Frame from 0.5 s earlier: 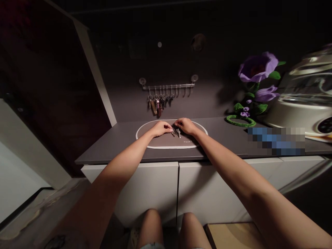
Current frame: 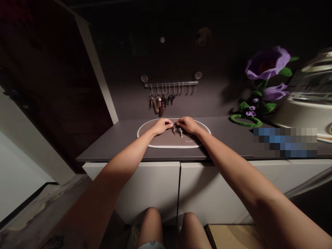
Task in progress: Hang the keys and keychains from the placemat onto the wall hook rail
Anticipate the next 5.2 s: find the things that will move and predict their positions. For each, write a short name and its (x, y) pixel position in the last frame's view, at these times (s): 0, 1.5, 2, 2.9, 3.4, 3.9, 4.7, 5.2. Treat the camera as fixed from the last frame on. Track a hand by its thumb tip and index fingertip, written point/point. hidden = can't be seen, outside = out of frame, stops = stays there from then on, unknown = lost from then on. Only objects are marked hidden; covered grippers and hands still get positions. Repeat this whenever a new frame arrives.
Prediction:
small silver key set: (174, 129) (175, 121) (181, 103) (179, 99) stops
left hand: (174, 126)/(173, 126) (173, 118)/(172, 118) (174, 121)/(173, 122) (174, 122)/(174, 122) (175, 122)/(174, 122) (179, 124)/(177, 124) (181, 129)/(180, 129) (179, 125)/(178, 125)
right hand: (177, 124)/(175, 125) (176, 116)/(177, 118) (182, 101)/(183, 102) (181, 94)/(181, 95) (181, 98)/(181, 98) (184, 110)/(183, 108) (185, 122)/(183, 121) (184, 122)/(181, 122)

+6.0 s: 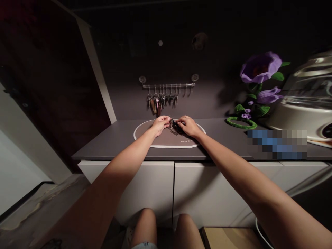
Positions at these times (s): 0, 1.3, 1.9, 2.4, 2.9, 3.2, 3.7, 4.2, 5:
key ring with long silver key: (172, 124) (178, 118) (181, 99) (180, 101) stops
left hand: (171, 118)/(170, 119) (172, 118)/(172, 119) (173, 119)/(172, 121) (172, 120)/(172, 121) (173, 120)/(173, 121) (174, 121)/(174, 121) (175, 127)/(177, 126) (174, 128)/(175, 127) (173, 122)/(174, 124)
right hand: (178, 122)/(176, 123) (179, 107)/(181, 110) (184, 91)/(184, 93) (183, 92)/(182, 95) (182, 98)/(181, 99) (183, 104)/(182, 103) (184, 118)/(183, 118) (183, 123)/(181, 122) (178, 127)/(178, 122)

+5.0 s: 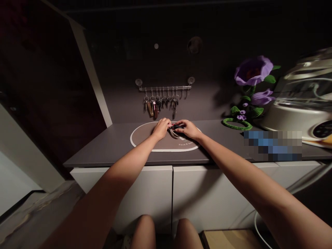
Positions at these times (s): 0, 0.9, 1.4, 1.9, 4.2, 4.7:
black car key fob with braided loop: (176, 130) (173, 130) (172, 130) (172, 129) (181, 108) (182, 107)
left hand: (170, 125)/(171, 126) (168, 119)/(169, 120) (168, 116)/(169, 118) (169, 115)/(170, 117) (168, 119)/(170, 122) (168, 120)/(170, 122)
right hand: (175, 130)/(176, 124) (176, 124)/(174, 120) (175, 125)/(173, 125) (173, 121)/(173, 120) (185, 95)/(184, 99) (185, 100)/(185, 99)

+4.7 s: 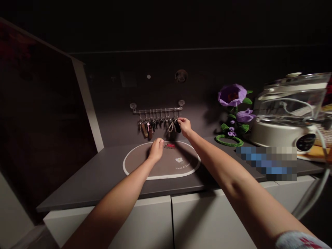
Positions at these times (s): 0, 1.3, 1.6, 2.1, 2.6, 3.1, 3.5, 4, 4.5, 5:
key with red tag: (170, 146) (165, 145) (166, 146) (166, 148) (165, 145) (174, 131) (183, 119) (182, 121) (182, 122) (179, 121)
left hand: (162, 140)/(164, 143) (161, 145)/(162, 144) (161, 146)/(163, 145) (163, 143)/(164, 144) (162, 140)/(163, 141) (164, 141)/(164, 142) (164, 142)/(165, 143) (164, 142)/(165, 143) (165, 143)/(164, 138) (155, 158)/(143, 132)
right hand: (177, 120)/(177, 119) (167, 146)/(166, 145) (167, 147)/(167, 146) (165, 142)/(166, 143) (165, 141)/(166, 141) (174, 127)/(176, 129) (183, 117)/(182, 117) (181, 119)/(181, 118) (182, 120)/(183, 119) (171, 151)/(178, 127)

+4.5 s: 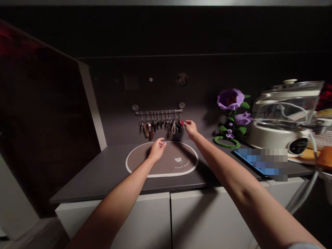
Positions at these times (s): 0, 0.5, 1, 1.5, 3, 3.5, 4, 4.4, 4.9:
black car key fob with braided loop: (176, 127) (176, 127) (176, 127) (176, 127) (170, 109) (165, 141) (181, 150) stops
key with red tag: (182, 124) (179, 124) (179, 124) (180, 122) (181, 107) (171, 132) (174, 149) stops
key bunch with brown and pink straps: (150, 129) (150, 129) (150, 129) (149, 130) (159, 112) (153, 142) (151, 153) stops
left hand: (165, 144)/(165, 139) (156, 158)/(145, 133) (150, 158)/(140, 137) (150, 123)/(146, 123) unknown
right hand: (182, 122)/(183, 121) (171, 151)/(178, 129) (172, 153)/(176, 133) (174, 120)/(180, 118) (179, 106)/(177, 106) (169, 129)/(167, 132) (169, 132)/(171, 132) (167, 120)/(167, 120) (153, 138)/(155, 140)

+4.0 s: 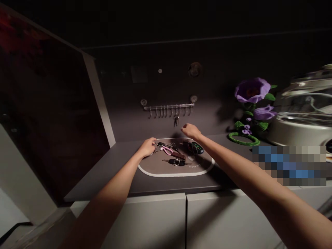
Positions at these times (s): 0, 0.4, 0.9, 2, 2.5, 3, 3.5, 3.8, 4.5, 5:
small metal key ring set: (158, 147) (158, 147) (158, 147) (158, 147) (158, 147) (158, 147) (150, 151) (150, 150) (148, 144) (152, 142)
left hand: (155, 147)/(157, 141) (160, 150)/(164, 145) (154, 148)/(157, 142) (146, 132)/(146, 151) (153, 136)/(152, 138) (150, 148)/(152, 149) (150, 153)/(151, 154) (151, 148)/(151, 148) (147, 138)/(147, 136) (151, 140)/(150, 138)
right hand: (180, 129)/(182, 128) (177, 115)/(177, 116) (164, 135)/(166, 137) (188, 127)/(188, 144) (160, 138)/(160, 140) (158, 143)/(157, 145) (157, 144)/(156, 145) (157, 145)/(155, 147) (150, 145)/(148, 141) (153, 140)/(152, 140)

